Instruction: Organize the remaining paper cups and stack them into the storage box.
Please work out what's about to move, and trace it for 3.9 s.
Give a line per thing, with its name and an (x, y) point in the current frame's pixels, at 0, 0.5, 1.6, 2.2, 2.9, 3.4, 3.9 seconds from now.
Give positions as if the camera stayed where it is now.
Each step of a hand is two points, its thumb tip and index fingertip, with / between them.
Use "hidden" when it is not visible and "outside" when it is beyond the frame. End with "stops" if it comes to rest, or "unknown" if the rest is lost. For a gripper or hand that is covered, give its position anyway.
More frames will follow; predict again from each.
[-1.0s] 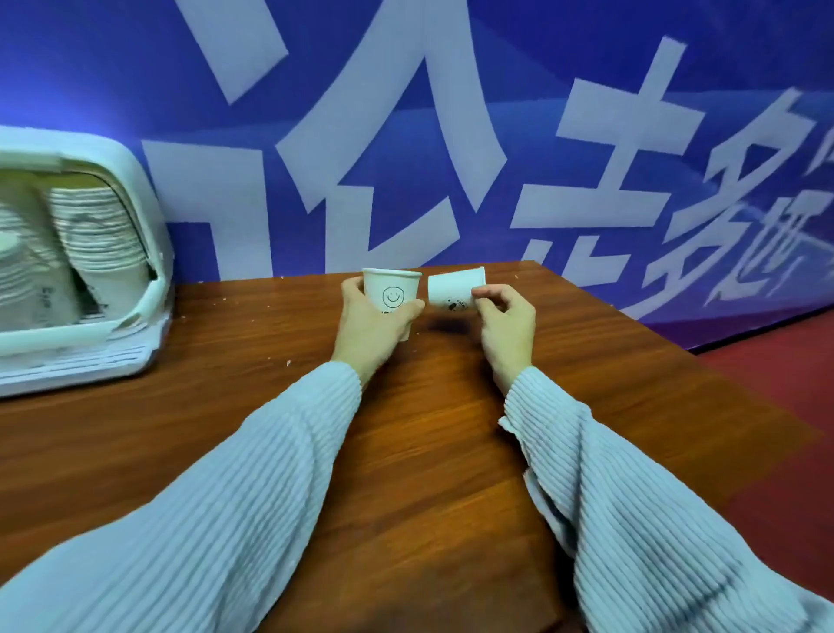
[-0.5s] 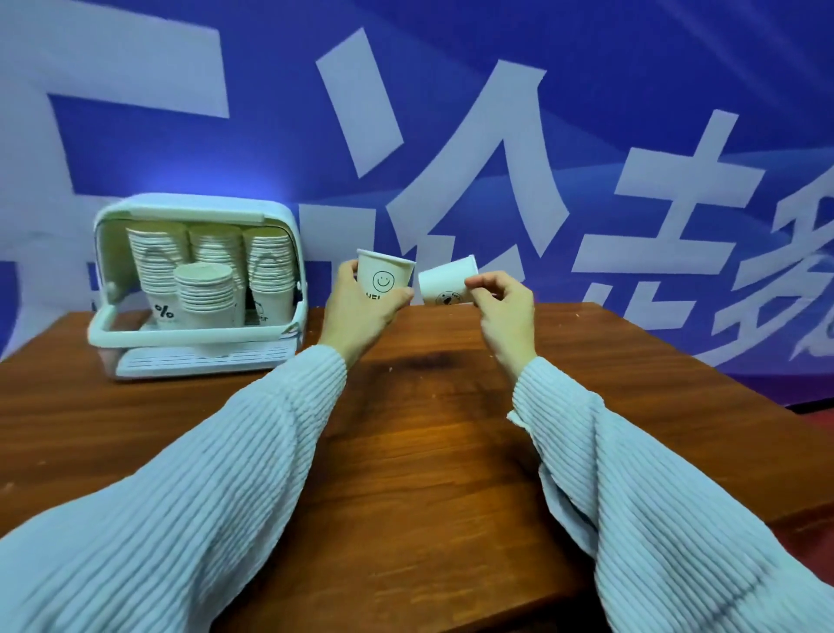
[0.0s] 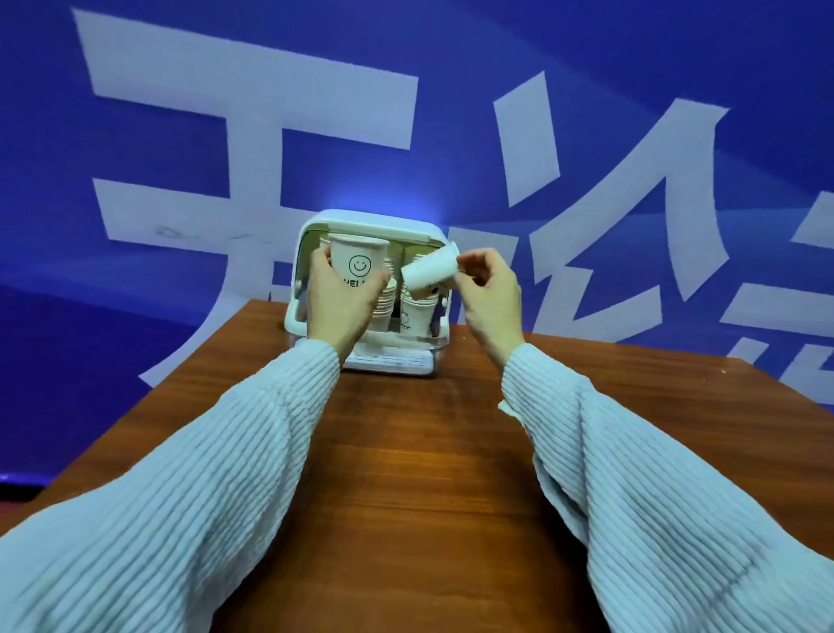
white paper cup with smiley face: (357, 265) (299, 260) (376, 270) (370, 280) stops
white paper cup with black print: (430, 269) (368, 277) hidden hidden hidden hidden hidden
clear storage box lid with white handle: (378, 226) (378, 226) (378, 226) (378, 226) (369, 231) (363, 258) (369, 279)
left hand: (388, 270)/(346, 251) (330, 263)/(288, 248) (394, 281)/(364, 263) (386, 292)/(353, 248) (372, 325)/(363, 299) (382, 346)/(376, 323) (391, 360)/(386, 347)
right hand: (458, 273)/(456, 262) (383, 276)/(367, 274) (408, 323)/(403, 299) (398, 306)/(379, 277) (412, 247)/(411, 234) (404, 293)/(409, 278) (395, 381)/(397, 335)

